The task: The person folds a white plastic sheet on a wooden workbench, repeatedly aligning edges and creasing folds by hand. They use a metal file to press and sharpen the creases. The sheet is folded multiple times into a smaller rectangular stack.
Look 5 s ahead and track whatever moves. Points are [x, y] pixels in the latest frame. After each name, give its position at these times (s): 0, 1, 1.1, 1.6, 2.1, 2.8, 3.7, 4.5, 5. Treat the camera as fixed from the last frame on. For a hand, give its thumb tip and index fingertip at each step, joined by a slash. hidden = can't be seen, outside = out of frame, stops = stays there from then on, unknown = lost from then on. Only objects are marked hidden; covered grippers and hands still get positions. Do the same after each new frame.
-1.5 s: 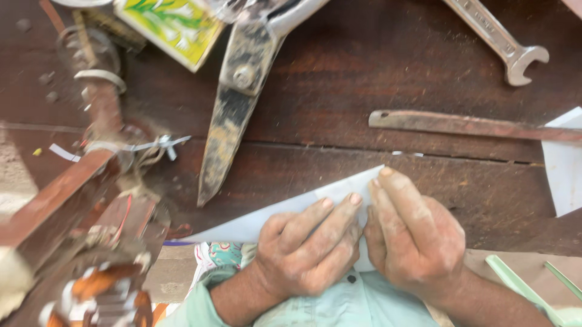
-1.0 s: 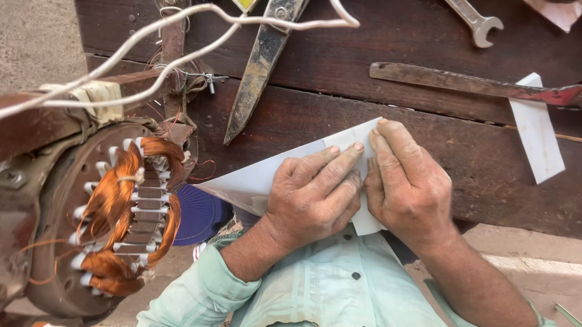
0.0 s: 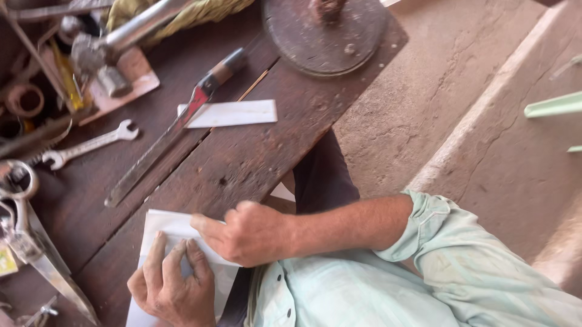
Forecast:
white plastic sheet: [177, 268] [173, 263] [174, 264] [177, 266] [174, 265] [175, 267] [171, 273] [171, 274] [169, 279]
left hand: [190, 242]/[182, 247] [149, 227]/[141, 226] [150, 228]/[140, 226] [149, 226]/[142, 224] [147, 227]/[140, 225] [151, 229]/[140, 226] [147, 228]/[140, 227] [180, 227]/[138, 226] [194, 223]/[151, 214]
right hand: [217, 238]/[216, 227] [223, 225]/[223, 214] [231, 225]/[227, 214] [238, 226]/[224, 213] [248, 227]/[233, 215] [252, 237]/[238, 220] [251, 234]/[238, 217] [249, 238]/[240, 222] outside

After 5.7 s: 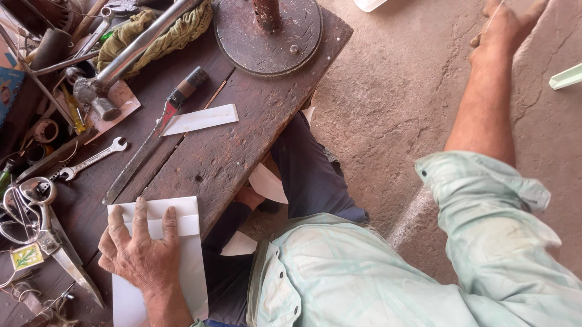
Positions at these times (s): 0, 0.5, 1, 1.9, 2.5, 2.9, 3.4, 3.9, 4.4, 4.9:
white plastic sheet: [164, 268] [151, 259] [155, 259] [150, 275] [160, 282] [163, 277] [159, 272] [143, 273] [139, 287] [142, 282]
flat metal file with red and black handle: [156, 133] [156, 133] [156, 133] [167, 118] [196, 134] [180, 128] [177, 130] [188, 138] [194, 132] [175, 142]
left hand: [172, 213]/[144, 210] [167, 197]/[135, 193] [195, 198]/[150, 187] [174, 224]/[163, 212] [193, 237]/[185, 228] [197, 238]/[189, 227] [181, 246]/[176, 231] [162, 249]/[161, 234] [168, 244]/[157, 233] [170, 246]/[160, 234]
right hand: [485, 8]/outside [311, 101]/[313, 51] [236, 184]/[232, 175] [124, 187]/[111, 182] [183, 207]/[178, 207] [152, 200]/[155, 199] [133, 201]/[135, 204] [161, 222]/[154, 225] [189, 203]/[197, 208] [176, 202]/[178, 209]

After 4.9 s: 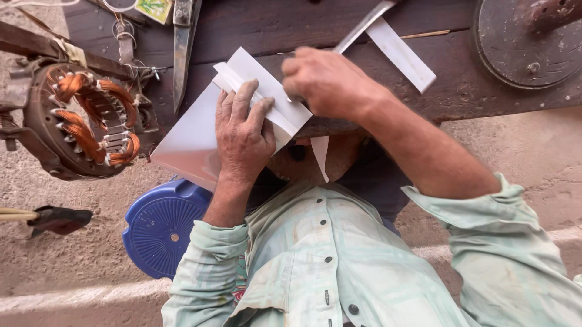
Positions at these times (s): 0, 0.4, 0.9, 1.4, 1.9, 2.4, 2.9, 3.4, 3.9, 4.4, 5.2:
white plastic sheet: [223, 123] [225, 123] [287, 154] [289, 159] [270, 184] [284, 182] [373, 146] [385, 100] [359, 102] [430, 59] [333, 98]
flat metal file with red and black handle: [350, 41] [389, 47] [398, 40] [398, 40] [398, 40] [398, 40] [395, 29] outside outside hidden hidden
left hand: [264, 118]/[269, 101] [265, 115]/[271, 102] [261, 159]/[286, 122] [269, 189]/[288, 164] [239, 167]/[235, 146] [269, 136]/[261, 115] [333, 61]/[327, 60] [353, 137]/[350, 96] [299, 138]/[318, 114] [390, 89]/[396, 92] [343, 143]/[349, 107]
right hand: [301, 90]/[296, 96] [353, 91]/[353, 99] [318, 145]/[326, 123] [326, 125]/[332, 120] [311, 152]/[320, 146] [319, 169]/[318, 164] [424, 144]/[431, 127] [438, 82]/[445, 73] [448, 83]/[460, 72] [509, 91]/[521, 82] [490, 92]/[505, 66]

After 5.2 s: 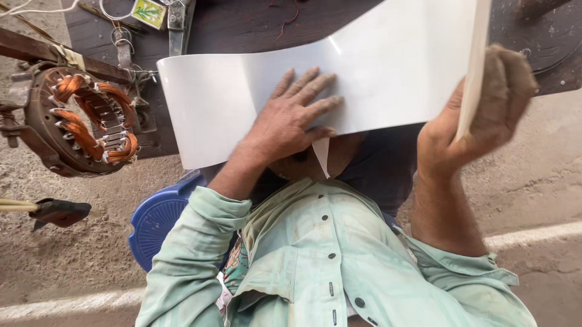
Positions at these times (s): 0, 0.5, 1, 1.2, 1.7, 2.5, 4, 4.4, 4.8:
white plastic sheet: [318, 91] [263, 94] [253, 95] [245, 95] [236, 94] [240, 95] [239, 96] [241, 98] [243, 105]
left hand: [333, 136]/[338, 100] [270, 83]/[268, 68] [313, 115]/[319, 88] [303, 113]/[304, 83] [311, 109]/[314, 82] [338, 108]/[346, 77] [343, 104]/[350, 73] [350, 103]/[353, 74] [352, 105]/[352, 72]
right hand: [467, 75]/[479, 48] [303, 123]/[299, 95] [346, 100]/[361, 79] [334, 92]/[346, 69] [341, 83]/[347, 73] [361, 108]/[360, 83] [369, 109]/[369, 82] stops

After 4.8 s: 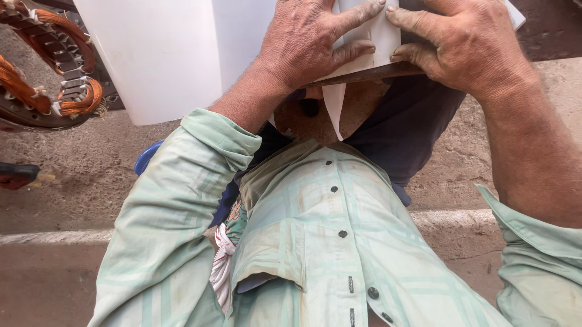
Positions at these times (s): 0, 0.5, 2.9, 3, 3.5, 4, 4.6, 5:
white plastic sheet: [232, 45] [233, 47] [243, 24] [244, 22] [245, 12] [238, 12] [237, 7] [243, 22]
left hand: [371, 50]/[376, 2] [367, 51]/[373, 6] [367, 19]/outside [369, 21]/outside [346, 11]/outside [339, 17]/outside [350, 19]/outside [366, 11]/outside
right hand: [397, 59]/[400, 19] [397, 58]/[400, 20] outside outside outside outside outside [456, 23]/[443, 16]

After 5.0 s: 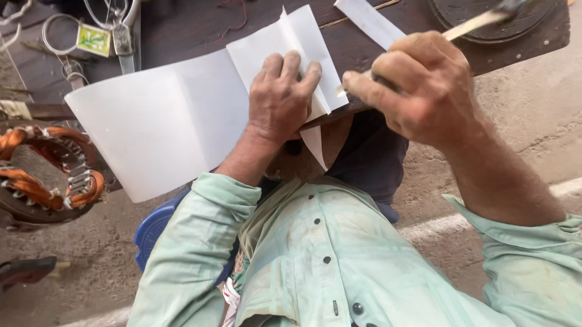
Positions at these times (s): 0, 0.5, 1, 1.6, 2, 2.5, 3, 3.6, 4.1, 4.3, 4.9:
white plastic sheet: [209, 104] [207, 112] [205, 116] [208, 112] [206, 113] [205, 114] [215, 109] [211, 108] [209, 109] [210, 107] [199, 109]
flat metal file with red and black handle: [441, 38] [419, 45] [425, 55] [425, 50] [417, 30] hidden hidden hidden hidden hidden outside
left hand: [301, 78]/[312, 64] [307, 77]/[318, 62] [307, 74]/[316, 62] [306, 77]/[316, 63] [308, 79]/[317, 66] [305, 80]/[314, 67] [302, 77]/[316, 56] [302, 78]/[318, 54] [305, 77]/[309, 46] [310, 70]/[309, 40] [322, 113]/[319, 36]
right hand: [358, 81]/[348, 79] [354, 82]/[348, 86] [358, 97]/[352, 100] [352, 92]/[356, 92] [345, 61]/[350, 64] unknown

